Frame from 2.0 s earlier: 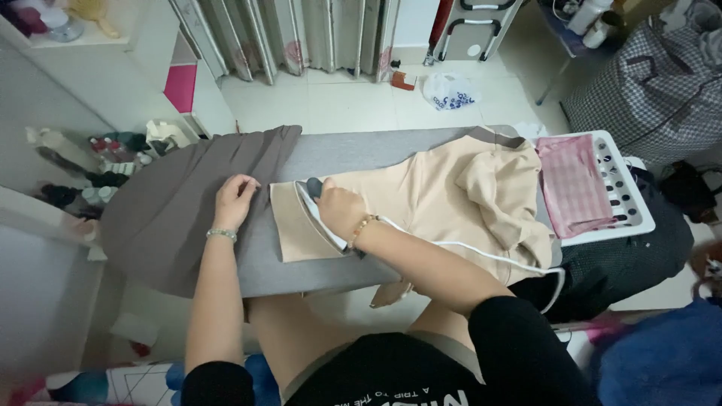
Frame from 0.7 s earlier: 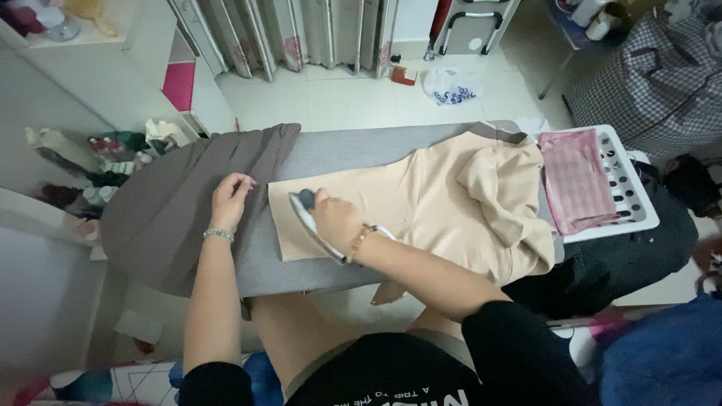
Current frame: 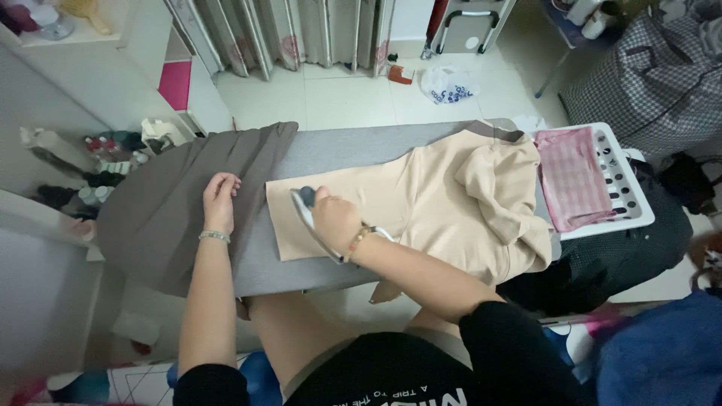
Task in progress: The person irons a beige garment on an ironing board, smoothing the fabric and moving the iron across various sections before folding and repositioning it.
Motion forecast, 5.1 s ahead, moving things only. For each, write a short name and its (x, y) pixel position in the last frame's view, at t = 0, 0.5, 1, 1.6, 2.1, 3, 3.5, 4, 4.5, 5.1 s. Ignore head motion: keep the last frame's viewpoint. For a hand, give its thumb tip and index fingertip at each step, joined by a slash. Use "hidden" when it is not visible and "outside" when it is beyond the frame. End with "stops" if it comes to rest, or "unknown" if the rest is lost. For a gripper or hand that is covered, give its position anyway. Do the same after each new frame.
grey and white steam iron: (323, 224) (362, 217) (437, 156) (396, 173) (391, 182) (392, 167) (401, 124) (383, 165) (375, 144) (381, 137)
beige garment: (432, 205) (432, 205) (431, 220) (429, 218) (429, 222) (426, 222) (426, 211) (426, 214) stops
left hand: (231, 176)/(237, 179) (234, 177)/(240, 180) (280, 189)/(268, 184) (261, 186)/(254, 188) (255, 191)/(249, 191) (253, 194)/(248, 195) (253, 186)/(249, 188) (255, 188)/(253, 192) (250, 195)/(250, 198) (252, 197)/(252, 200)
right hand: (316, 206)/(326, 204) (353, 207)/(365, 205) (430, 139)/(449, 128) (378, 173)/(396, 155) (371, 190)/(390, 173) (374, 167)/(390, 152) (381, 118)/(404, 107) (370, 166)/(386, 148) (356, 136)/(376, 127) (365, 131)/(387, 118)

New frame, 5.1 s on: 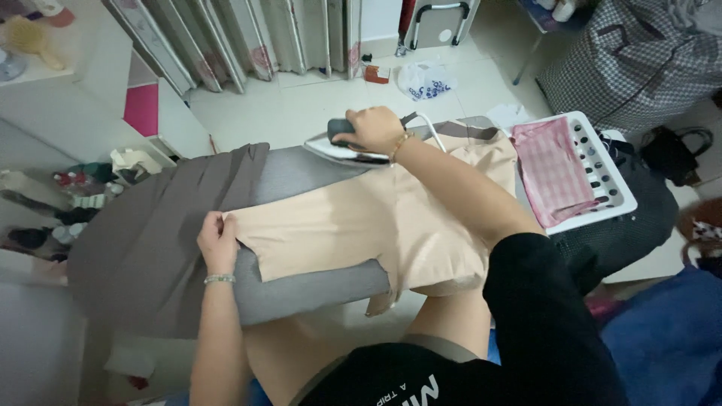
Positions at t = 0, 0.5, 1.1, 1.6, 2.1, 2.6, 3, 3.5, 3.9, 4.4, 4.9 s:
grey and white steam iron: (352, 145) (361, 148) (401, 170) (415, 192) (417, 202) (418, 206) (413, 198) (413, 198) (413, 198) (463, 218) (481, 173)
left hand: (229, 218)/(229, 221) (226, 221)/(227, 224) (232, 217)/(233, 221) (234, 216)/(233, 219) (234, 216)/(232, 220) (232, 217)/(232, 220) (232, 215)/(232, 219) (233, 214)/(232, 219) (233, 216)/(232, 219) (234, 215)/(232, 219) (278, 258)/(260, 259)
right hand: (334, 141)/(356, 126) (341, 140)/(362, 129) (394, 153)/(412, 149) (415, 177)/(427, 173) (423, 177)/(429, 180) (425, 185)/(429, 188) (419, 176)/(424, 179) (417, 179)/(425, 177) (418, 176)/(422, 176) (455, 196)/(481, 195) (484, 151)/(508, 155)

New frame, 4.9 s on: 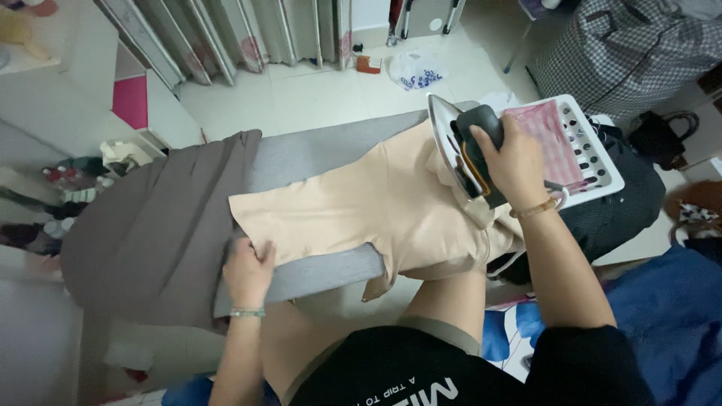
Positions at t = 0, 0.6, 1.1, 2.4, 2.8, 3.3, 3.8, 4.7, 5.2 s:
grey and white steam iron: (468, 152) (349, 196) (282, 195) (331, 188) (357, 182) (570, 140) (567, 157) (551, 154) (551, 154)
left hand: (272, 243)/(254, 245) (264, 266)/(237, 259) (251, 274)/(234, 266) (250, 278)/(237, 277) (250, 282)/(236, 274) (315, 286)/(311, 283) (379, 272)/(375, 247) (296, 234)/(277, 221) (288, 226)/(263, 224)
right hand: (471, 130)/(494, 134) (333, 200)/(348, 178) (259, 198)/(276, 179) (313, 193)/(331, 176) (341, 181)/(366, 165) (561, 120)/(593, 133) (551, 135)/(575, 141) (472, 214)/(510, 194) (466, 204)/(493, 196)

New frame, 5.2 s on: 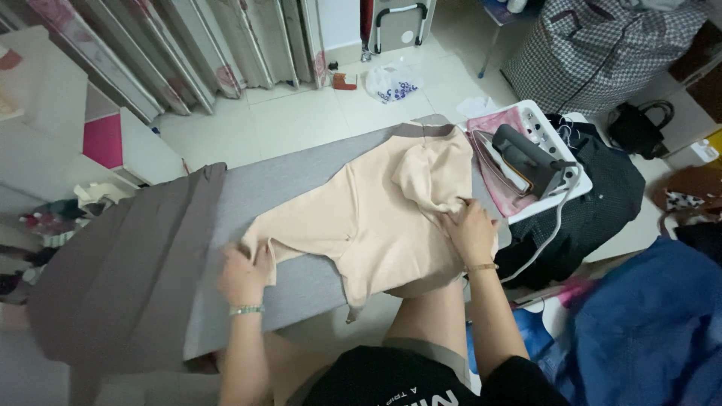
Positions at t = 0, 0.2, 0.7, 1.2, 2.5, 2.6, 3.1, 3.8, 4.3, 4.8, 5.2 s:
beige garment: (372, 223) (370, 224) (294, 243) (313, 237) (317, 191) (319, 184) (336, 210) (339, 200) (334, 195) stops
left hand: (263, 251)/(238, 252) (241, 256)/(235, 254) (48, 243)/(40, 253) (110, 248)/(86, 246) (171, 95)/(139, 107) (192, 96)/(154, 112) (246, 181)/(216, 167) (229, 256)/(218, 278) (224, 266)/(219, 266) (228, 263)/(235, 264) (222, 261)/(233, 264)
right hand: (439, 214)/(465, 204) (446, 205)/(460, 200) (407, 154)/(401, 155) (430, 165)/(439, 168) (406, 51)/(411, 56) (401, 47)/(403, 52) (400, 141)/(412, 130) (463, 193)/(466, 205) (461, 205)/(466, 192) (471, 200)/(478, 192) (485, 201)/(473, 198)

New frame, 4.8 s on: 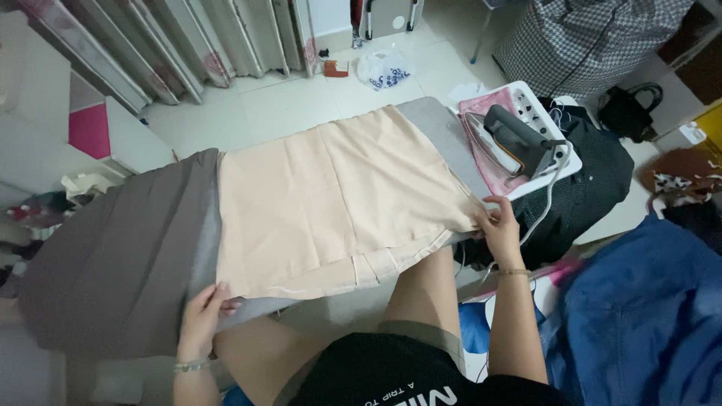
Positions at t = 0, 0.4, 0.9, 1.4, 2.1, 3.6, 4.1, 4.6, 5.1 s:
beige garment: (336, 205) (337, 204) (336, 205) (338, 207) (340, 218) (335, 215) (339, 214) (345, 212) (351, 218)
left hand: (223, 284)/(230, 283) (217, 283)/(228, 284) (216, 285)/(227, 285) (195, 308)/(204, 301) (219, 341)/(219, 357) (211, 179)/(210, 184) (231, 213)/(226, 218) (242, 287)/(254, 288) (265, 336)/(264, 330)
right hand: (477, 213)/(483, 203) (491, 213)/(478, 209) (473, 209)/(483, 216) (506, 199)/(513, 213) (494, 240)/(502, 245) (426, 102)/(430, 106) (434, 164)/(445, 165) (478, 206)/(477, 212) (479, 232)/(488, 236)

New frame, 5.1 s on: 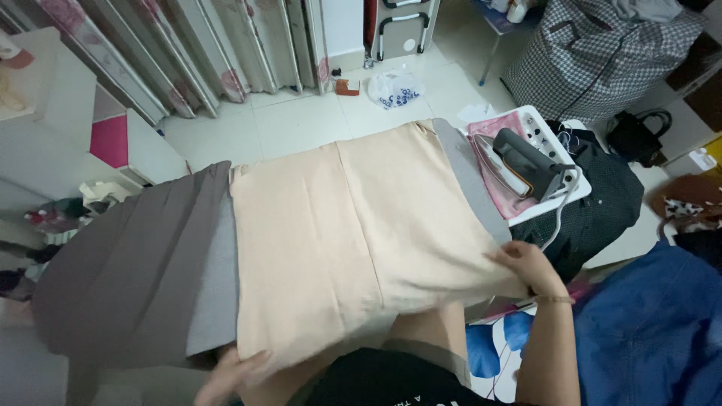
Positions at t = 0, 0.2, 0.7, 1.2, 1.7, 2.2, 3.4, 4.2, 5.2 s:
beige garment: (359, 235) (359, 229) (357, 227) (357, 227) (357, 230) (359, 231) (356, 223) (357, 231) (347, 214)
left hand: (269, 350)/(268, 344) (276, 356)/(267, 354) (299, 306)/(308, 280) (356, 265)/(348, 238) (341, 342)/(345, 343) (354, 328)/(353, 308) (320, 350)/(320, 358) (247, 307)/(241, 326) (306, 230)/(297, 208)
right hand: (486, 253)/(495, 257) (494, 260)/(495, 269) (432, 237)/(433, 219) (356, 292)/(351, 259) (373, 330)/(370, 308) (387, 314)/(375, 299) (429, 273)/(436, 246) (499, 233)/(502, 246) (410, 147)/(418, 135)

